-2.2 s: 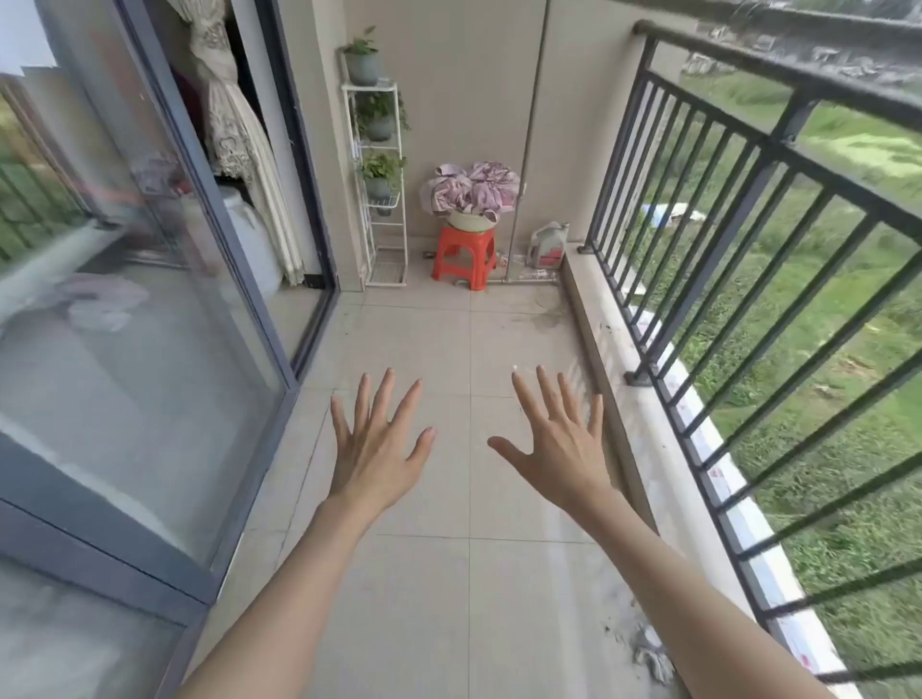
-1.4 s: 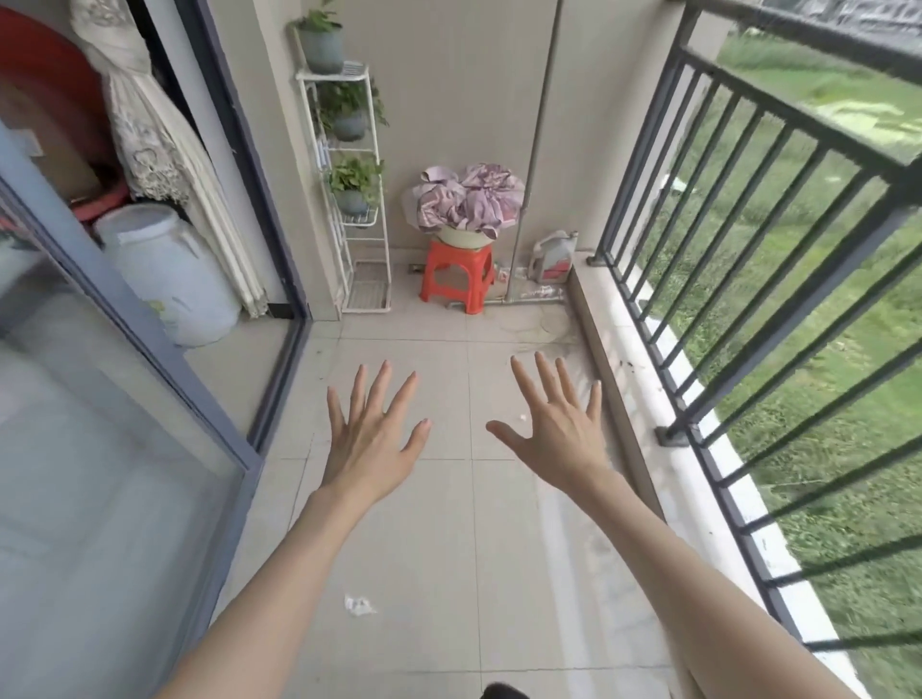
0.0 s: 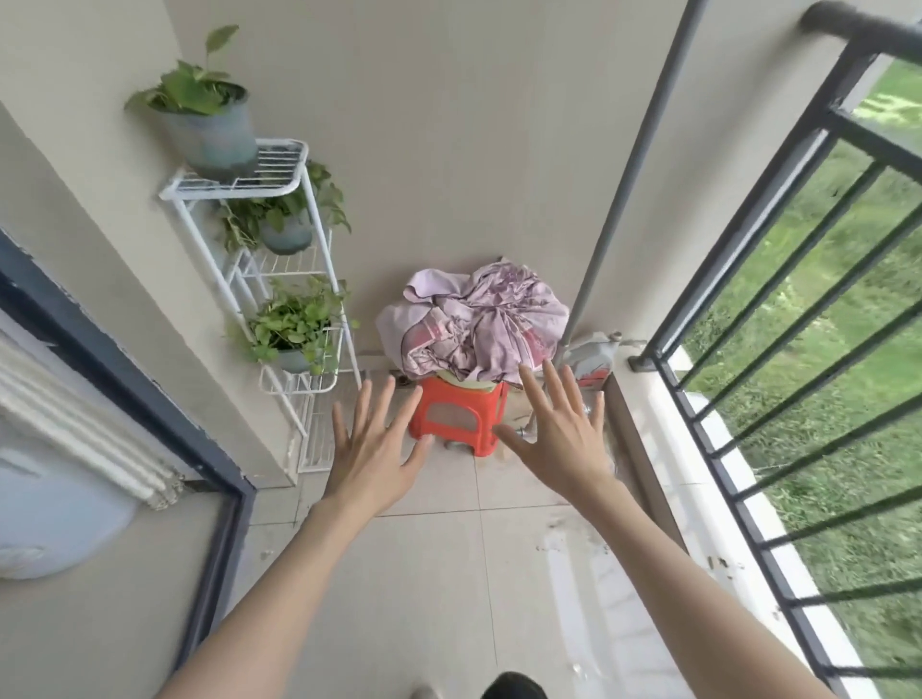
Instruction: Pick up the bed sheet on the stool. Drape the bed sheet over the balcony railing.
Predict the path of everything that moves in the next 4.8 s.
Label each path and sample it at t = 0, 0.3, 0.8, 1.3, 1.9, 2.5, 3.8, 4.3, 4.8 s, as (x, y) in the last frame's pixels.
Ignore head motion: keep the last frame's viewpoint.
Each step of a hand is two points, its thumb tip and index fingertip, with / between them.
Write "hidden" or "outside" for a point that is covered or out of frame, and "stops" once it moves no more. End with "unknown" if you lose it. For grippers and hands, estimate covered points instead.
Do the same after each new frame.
pink patterned bed sheet: (473, 323) (473, 323) (473, 323) (473, 323) (483, 319) (488, 299) (512, 160) outside outside
left hand: (427, 432)/(415, 380) (432, 369)/(422, 334) (457, 294)/(450, 274) (464, 300)/(463, 283) (487, 292)/(477, 293) (492, 269)/(478, 261) (532, 114)/(538, 113) outside outside
right hand: (495, 422)/(523, 356) (489, 355)/(512, 309) (501, 277)/(513, 249) (502, 304)/(521, 296) (510, 338)/(508, 338) (544, 298)/(543, 305) (581, 103)/(546, 124) outside outside

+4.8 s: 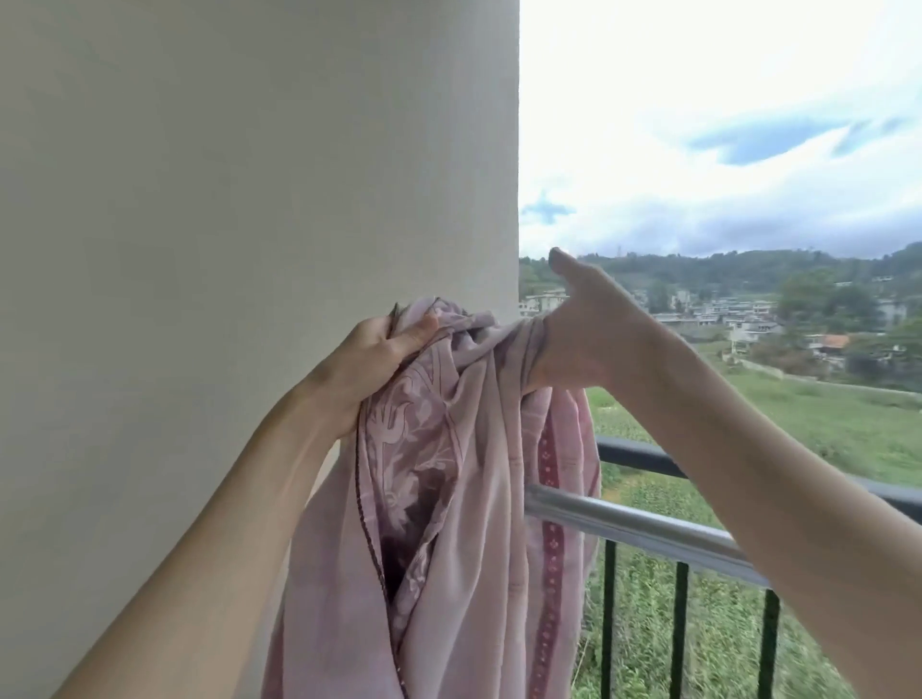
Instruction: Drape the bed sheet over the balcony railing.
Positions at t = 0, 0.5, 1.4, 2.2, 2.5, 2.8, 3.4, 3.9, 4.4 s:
pink patterned bed sheet: (439, 504) (372, 518) (483, 572) (562, 600) (646, 670) outside outside outside outside
left hand: (440, 312)/(451, 328) (329, 332)/(353, 344) (495, 341)/(511, 351) (562, 384)/(580, 403) (652, 445)/(590, 474) (567, 428)/(557, 465) (562, 441)/(541, 465) (791, 618)/(749, 520) (832, 617)/(753, 506)
right hand: (534, 250)/(491, 348) (432, 261)/(376, 358) (538, 373)/(538, 399) (614, 407)/(608, 430) (726, 458)/(753, 499) (775, 438)/(824, 481) (676, 519)/(702, 498) (915, 674)/(919, 645) outside

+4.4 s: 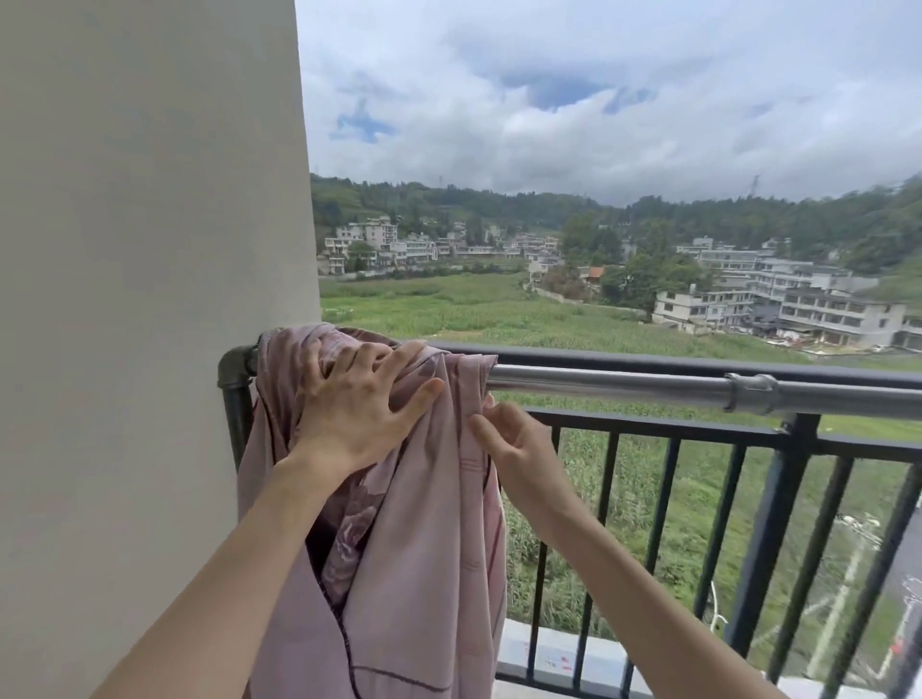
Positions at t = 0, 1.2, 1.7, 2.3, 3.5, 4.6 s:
pink patterned bed sheet: (389, 519) (447, 487) (516, 489) (733, 477) outside outside
left hand: (434, 378)/(422, 338) (596, 384)/(585, 348) (660, 381)/(644, 357) outside outside outside
right hand: (467, 419)/(465, 436) (781, 368)/(752, 373) (797, 360)/(791, 400) outside outside outside

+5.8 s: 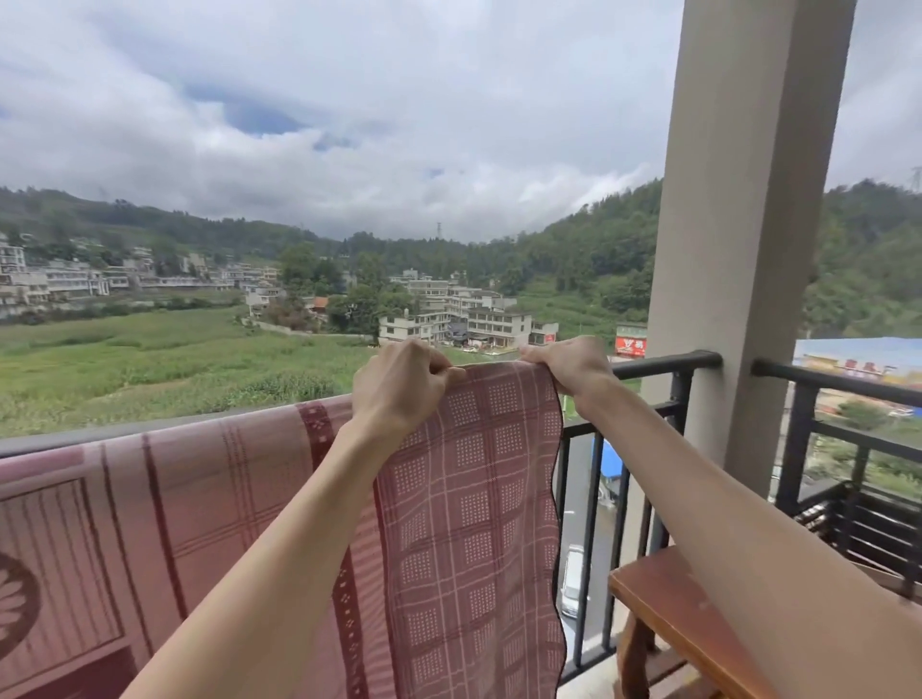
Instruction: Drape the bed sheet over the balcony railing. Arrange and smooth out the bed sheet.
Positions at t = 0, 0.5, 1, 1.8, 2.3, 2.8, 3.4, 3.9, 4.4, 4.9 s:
pink patterned bed sheet: (238, 540) (180, 644) outside outside outside outside hidden hidden hidden hidden
left hand: (450, 364)/(446, 382) (462, 422)/(457, 395) outside/(225, 600) unknown
right hand: (515, 350)/(521, 362) (497, 418)/(497, 390) (339, 666)/(339, 542) unknown

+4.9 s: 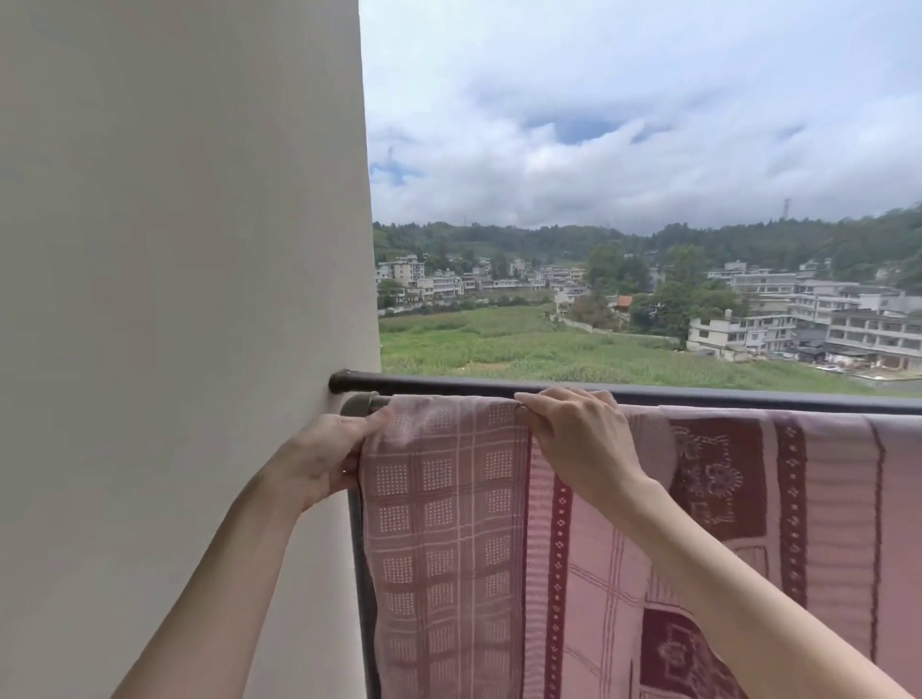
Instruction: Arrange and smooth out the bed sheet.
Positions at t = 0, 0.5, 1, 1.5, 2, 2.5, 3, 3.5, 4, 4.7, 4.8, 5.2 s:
pink patterned bed sheet: (677, 548) (628, 517) (613, 537) (631, 552) outside outside outside outside outside outside outside outside
left hand: (396, 411)/(403, 436) (311, 344)/(326, 351) (301, 395)/(300, 396) (482, 424)/(485, 393) (754, 448)/(748, 405) outside unknown
right hand: (520, 405)/(514, 394) (454, 352)/(468, 378) (472, 406)/(470, 383) (538, 422)/(540, 397) (868, 464)/(860, 408) outside unknown

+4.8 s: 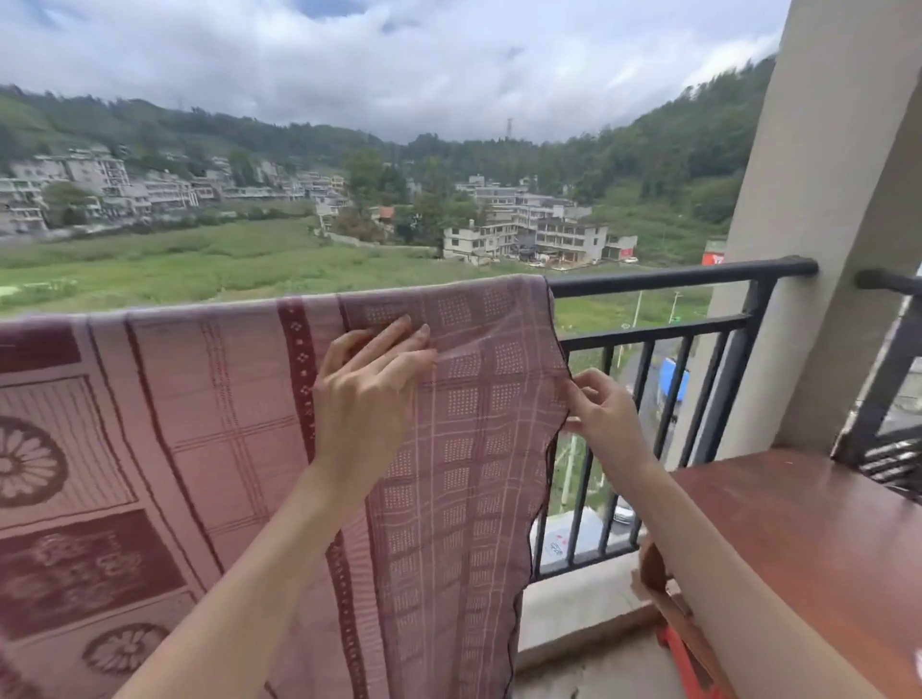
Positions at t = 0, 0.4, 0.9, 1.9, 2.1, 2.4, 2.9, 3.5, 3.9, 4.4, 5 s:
pink patterned bed sheet: (252, 490) (199, 559) (186, 544) (211, 538) (240, 511) (284, 549) (337, 650) (338, 671) (342, 673) (358, 697) outside
left hand: (419, 355)/(432, 357) (421, 405)/(426, 404) (439, 322)/(443, 279) (448, 484)/(464, 429) (454, 592)/(463, 539) outside outside outside outside outside outside
right hand: (555, 377)/(559, 397) (560, 423)/(570, 445) (527, 345)/(515, 350) (522, 432)/(515, 445) (508, 570)/(502, 559) outside/(502, 678) outside outside outside outside outside

